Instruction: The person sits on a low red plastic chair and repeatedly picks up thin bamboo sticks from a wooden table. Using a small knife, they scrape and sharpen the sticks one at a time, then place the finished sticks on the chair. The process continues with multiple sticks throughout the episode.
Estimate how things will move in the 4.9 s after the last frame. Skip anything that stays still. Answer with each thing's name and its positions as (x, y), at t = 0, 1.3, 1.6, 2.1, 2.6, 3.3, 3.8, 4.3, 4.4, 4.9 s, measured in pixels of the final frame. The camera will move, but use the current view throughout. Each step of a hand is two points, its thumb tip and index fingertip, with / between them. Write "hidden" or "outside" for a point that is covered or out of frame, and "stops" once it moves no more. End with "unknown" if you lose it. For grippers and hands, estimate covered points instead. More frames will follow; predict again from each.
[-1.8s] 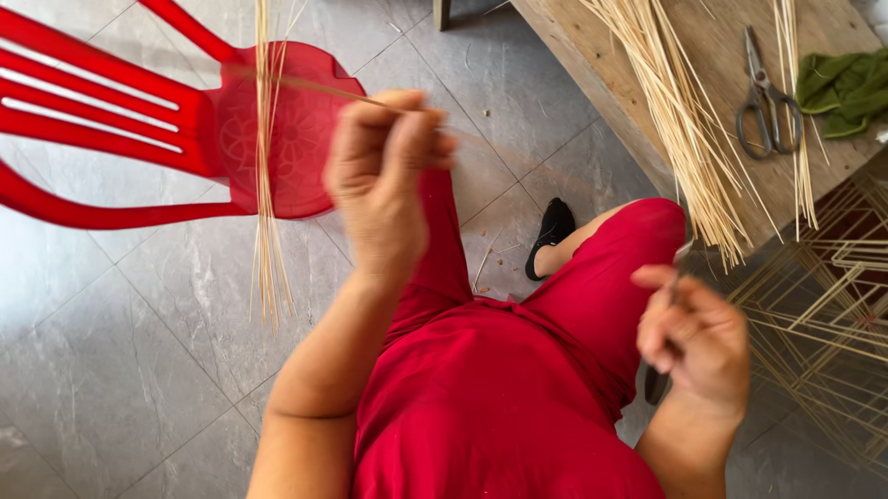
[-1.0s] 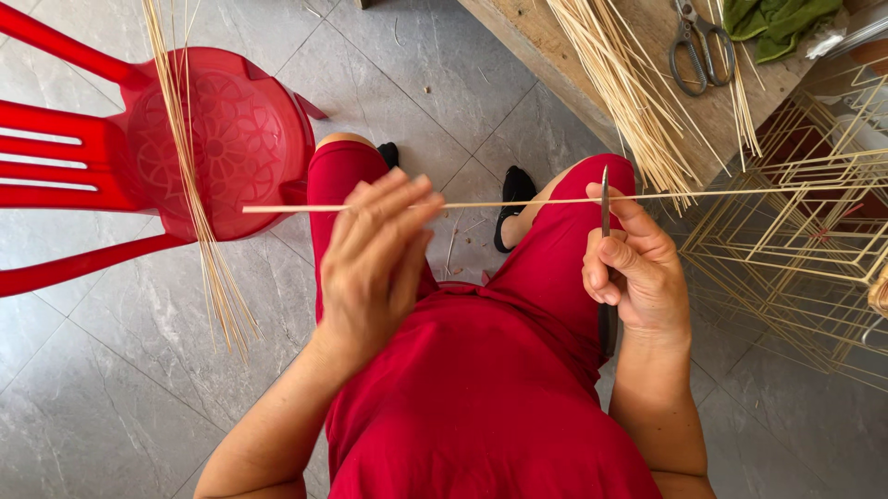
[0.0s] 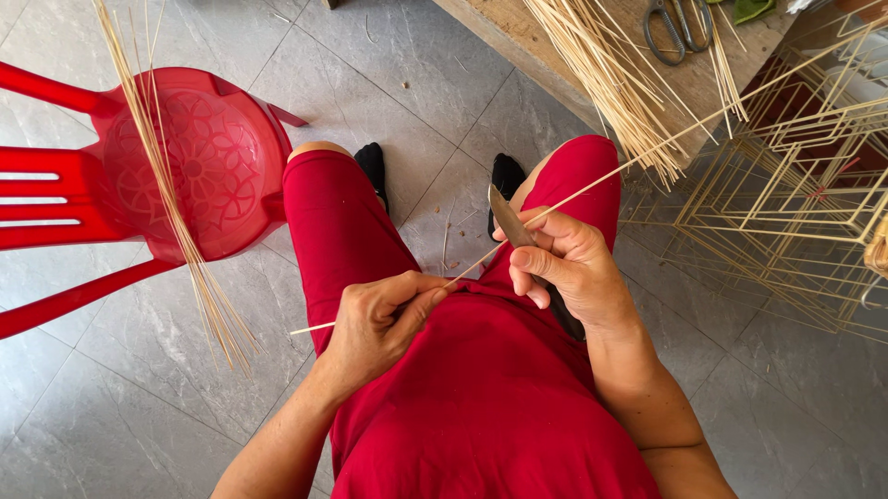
small black-handled knife: (534, 261) (746, 203) (714, 212) (507, 264) (600, 215) (492, 272) (480, 273) (572, 215) (592, 200) (481, 276)
thin bamboo stick: (583, 190) (413, 287) (397, 229) (585, 151) (571, 162) (476, 224) (559, 137) (532, 181) (523, 178) (457, 236)
left hand: (439, 292)/(446, 285) (323, 330)/(330, 317) (327, 292)/(338, 287) (427, 265)/(435, 263) (406, 277)/(416, 276) (437, 264)/(453, 263) (429, 268)/(437, 265) (404, 287)/(414, 285) (400, 283)/(411, 284) (424, 276)/(448, 287)
right hand: (516, 251)/(504, 237) (772, 163)/(756, 159) (729, 183)/(715, 144) (490, 250)/(470, 216) (600, 175)/(590, 136) (478, 265)/(455, 232) (465, 266)/(443, 237) (562, 185)/(543, 169) (592, 160)/(575, 131) (467, 266)/(441, 242)

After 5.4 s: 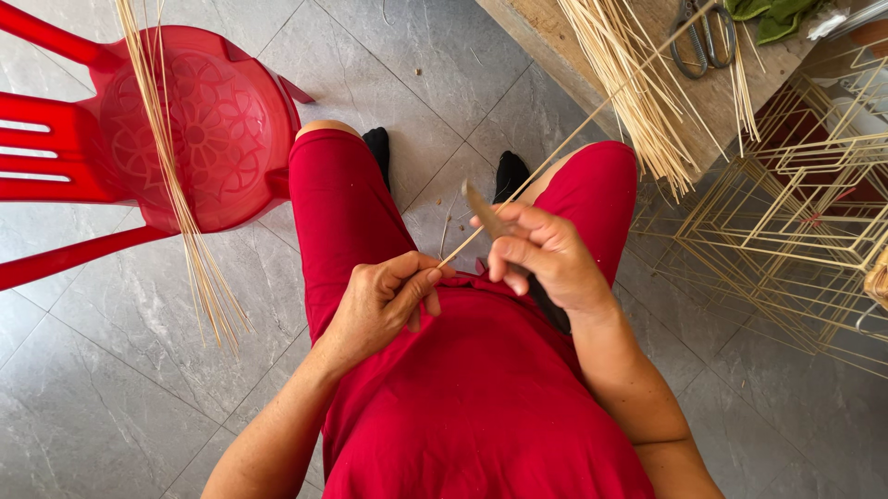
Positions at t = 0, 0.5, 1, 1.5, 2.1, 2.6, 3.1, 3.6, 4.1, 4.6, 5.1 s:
small black-handled knife: (513, 256) (632, 203) (562, 237) (540, 241) (526, 254) (507, 267) (619, 210) (526, 259) (516, 252) (631, 222) (709, 215)
thin bamboo stick: (534, 177) (508, 206) (581, 160) (571, 153) (570, 152) (596, 144) (623, 157) (557, 135) (566, 145) (593, 179) (553, 208)
left hand: (435, 270)/(449, 274) (406, 290)/(421, 293) (429, 263)/(444, 261) (430, 271)/(443, 268) (443, 259)/(455, 257) (444, 262)/(454, 263) (402, 285)/(415, 284) (401, 286)/(419, 300) (401, 294)/(417, 308) (360, 310)/(373, 317) (285, 317)/(287, 316)
right hand: (499, 240)/(479, 225) (627, 172)/(611, 137) (547, 218)/(531, 184) (528, 221)/(510, 201) (511, 237)/(492, 210) (493, 253)/(473, 235) (623, 182)/(605, 153) (511, 244)/(488, 208) (500, 234)/(480, 215) (617, 190)/(598, 168) (700, 180)/(685, 153)

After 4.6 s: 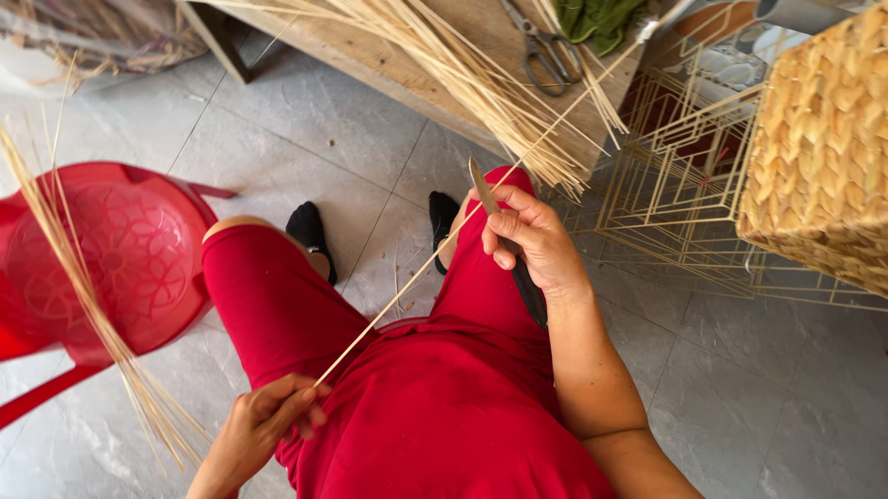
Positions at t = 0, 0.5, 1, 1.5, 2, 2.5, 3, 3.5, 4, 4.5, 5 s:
small black-handled knife: (506, 243) (572, 215) (499, 198) (522, 95) (513, 84) stops
metal scissors: (541, 44) (541, 44) (541, 44) (541, 44) (527, 29) (530, 50) (475, 55) (451, 64) (478, 109) (547, 116) (547, 48)
thin bamboo stick: (479, 205) (463, 236) (440, 197) (337, 146) (334, 141) (338, 163) (332, 186) (315, 234) hidden hidden hidden
left hand: (307, 391)/(323, 392) (244, 417)/(248, 415) (376, 291)/(388, 285) (318, 237)/(327, 227) (315, 224)/(324, 215) (319, 227)/(329, 217) (318, 236)/(327, 224) (322, 236)/(332, 226) (184, 281)/(182, 262) (128, 221)/(93, 201) (354, 149)/(354, 143)
right hand: (494, 213)/(475, 198) (562, 183)/(545, 162) (480, 179)/(459, 157) (490, 84)/(492, 69) (536, 57)/(538, 36) (520, 83)/(522, 55) (476, 104)/(472, 60) (439, 111)/(439, 69) (462, 121)/(463, 106) (526, 141)/(533, 123) (547, 71)/(553, 36)

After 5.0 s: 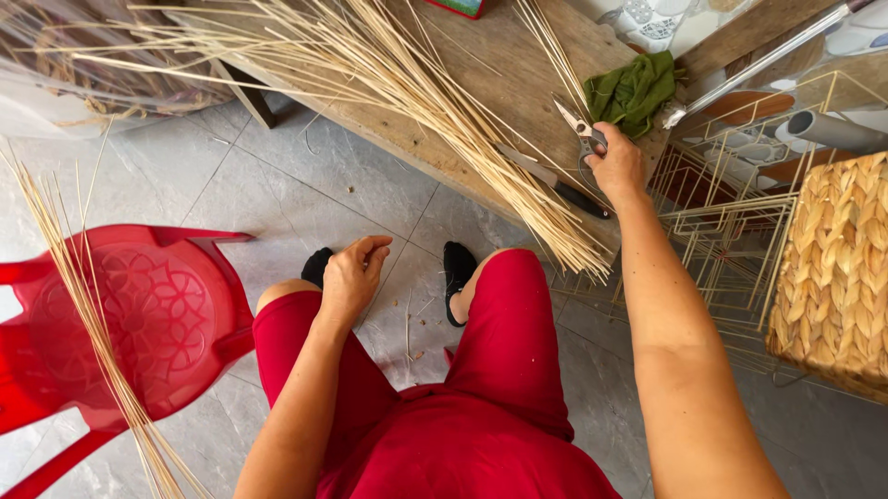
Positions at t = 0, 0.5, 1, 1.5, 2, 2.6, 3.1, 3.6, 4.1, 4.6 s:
small black-handled knife: (555, 182) (548, 179) (575, 154) (582, 152) (680, 280) (607, 320) (603, 338) (549, 369) (493, 448) (567, 416)
thin bamboo stick: hidden hidden hidden hidden (659, 226) (537, 307) (554, 311) (420, 365) (448, 392) (376, 437)
left hand: (385, 248)/(385, 238) (393, 242)/(392, 233) (391, 242)/(390, 235) (386, 243)/(386, 238) (389, 255)/(391, 242) (473, 374)/(483, 363) (382, 445)/(377, 396) (404, 415)/(416, 403) (386, 455)/(396, 438) (301, 479)/(314, 465)
right hand: (586, 159)/(596, 124) (560, 205)/(559, 177) (562, 169)/(568, 157) (570, 160)/(580, 157) (639, 272)/(631, 270) (569, 289)/(555, 288) (556, 312)/(546, 313) (551, 335)/(513, 304) (490, 411)/(456, 369) (572, 379)/(532, 332)

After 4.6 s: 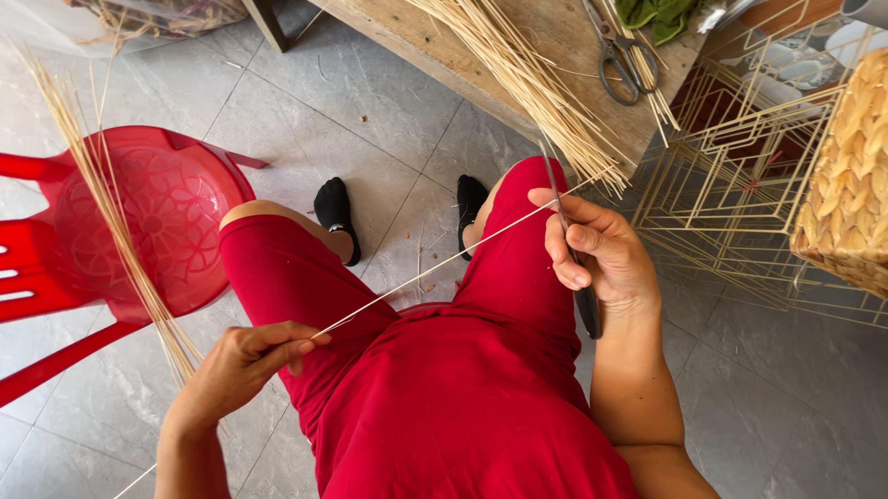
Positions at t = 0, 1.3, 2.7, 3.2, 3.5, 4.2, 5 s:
small black-handled knife: (572, 243) (529, 251) (552, 252) (627, 174) (618, 173) (468, 293) (552, 246)
thin bamboo stick: (382, 297) (397, 285) (411, 275) (414, 276) (346, 324) (235, 232) (434, 241)
left hand: (308, 343)/(322, 336) (349, 325)/(359, 319) (363, 326)/(375, 317) (366, 339)/(379, 330) (354, 325)/(366, 316) (339, 240)/(351, 209) (352, 297)/(348, 275)
right hand: (578, 230)/(539, 196) (529, 241)/(495, 208) (552, 232)/(520, 183) (631, 144)/(621, 111) (614, 165)/(586, 124) (460, 289)/(426, 221) (554, 226)/(519, 177)

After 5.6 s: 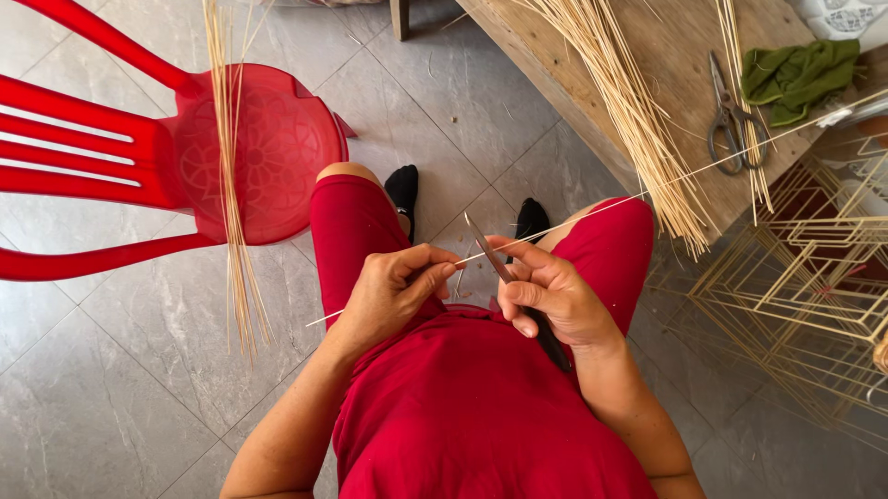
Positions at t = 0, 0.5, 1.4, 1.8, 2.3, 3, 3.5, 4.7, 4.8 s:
small black-handled knife: (516, 291) (572, 274) (521, 268) (522, 269) (612, 252) (598, 294) (553, 283) (701, 242) (631, 282)
thin bamboo stick: (590, 215) (586, 216) (544, 199) (561, 191) (566, 215) (509, 195) (562, 207) (402, 243) (420, 225)
left hand: (446, 265)/(456, 262) (413, 282)/(424, 276) (483, 254)/(486, 241) (479, 253)/(483, 241) (459, 274)/(471, 261) (428, 262)/(440, 257) (425, 281)/(439, 277) (353, 283)/(365, 278) (371, 270)/(384, 266)
right hand: (510, 285)/(486, 240) (574, 262)/(545, 219) (504, 276)/(553, 200) (503, 278)/(507, 224) (607, 245)/(614, 191) (593, 268)/(585, 206) (550, 269)/(524, 220) (722, 229)/(708, 173) (628, 245)/(606, 204)

